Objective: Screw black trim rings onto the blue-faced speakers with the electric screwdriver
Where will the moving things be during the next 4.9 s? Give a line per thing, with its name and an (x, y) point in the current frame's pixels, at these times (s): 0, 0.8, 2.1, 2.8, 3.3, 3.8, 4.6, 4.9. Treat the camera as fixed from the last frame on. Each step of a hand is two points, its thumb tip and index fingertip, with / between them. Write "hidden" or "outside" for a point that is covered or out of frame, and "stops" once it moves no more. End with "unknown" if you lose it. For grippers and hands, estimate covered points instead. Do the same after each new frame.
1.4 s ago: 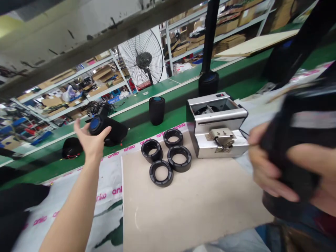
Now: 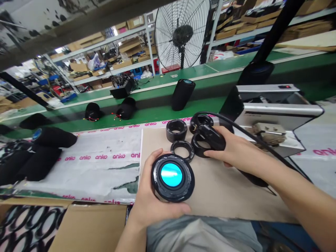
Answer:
black electric screwdriver: (216, 141) (221, 140) (251, 142) (216, 159) (229, 175) (267, 158) (237, 168) (236, 164)
black speaker with blue face: (173, 178) (174, 179) (191, 184) (195, 181) (197, 177) (199, 175) stops
black trim ring: (202, 144) (202, 143) (206, 161) (191, 179) (192, 176) (196, 173) (199, 173) (201, 172)
left hand: (192, 213)/(160, 151) (186, 217)/(173, 153) (215, 218)/(181, 143) (233, 223)/(197, 152) (227, 218)/(193, 147) (227, 214)/(189, 148) (229, 217)/(188, 151) (232, 217)/(188, 150)
right hand: (202, 150)/(210, 131) (206, 149)/(211, 130) (234, 190)/(186, 135) (232, 180)/(181, 158) (205, 195)/(194, 157) (230, 195)/(204, 151) (217, 177)/(203, 149) (219, 180)/(204, 155)

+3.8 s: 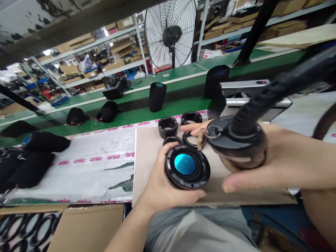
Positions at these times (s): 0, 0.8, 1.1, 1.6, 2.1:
black electric screwdriver: (239, 146) (218, 158) (218, 154) (222, 155) hidden
black speaker with blue face: (187, 167) (188, 167) (188, 166) (188, 166) (212, 167)
black trim ring: (187, 167) (188, 167) (188, 166) (188, 166) (212, 167)
left hand: (210, 200)/(177, 144) (213, 202)/(177, 146) (214, 202)/(176, 145) (223, 205)/(177, 143) (237, 188)/(200, 143)
right hand: (211, 182)/(189, 144) (202, 167)/(190, 144) (204, 170)/(192, 148) (198, 175)/(189, 148) unknown

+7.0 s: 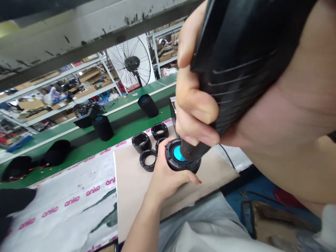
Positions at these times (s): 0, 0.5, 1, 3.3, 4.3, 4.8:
black electric screwdriver: hidden hidden (271, 30) (191, 67) (217, 79) (227, 77)
left hand: (208, 174)/(174, 139) (207, 172)/(176, 141) (202, 168)/(174, 140) (208, 172)/(172, 142) (211, 175)/(172, 141) (205, 182)/(171, 138)

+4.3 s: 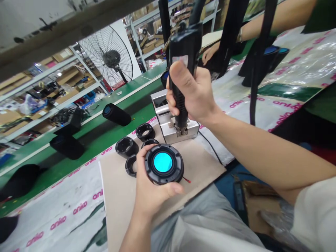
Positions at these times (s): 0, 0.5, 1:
left hand: (189, 189)/(152, 148) (182, 200)/(152, 144) (189, 194)/(154, 143)

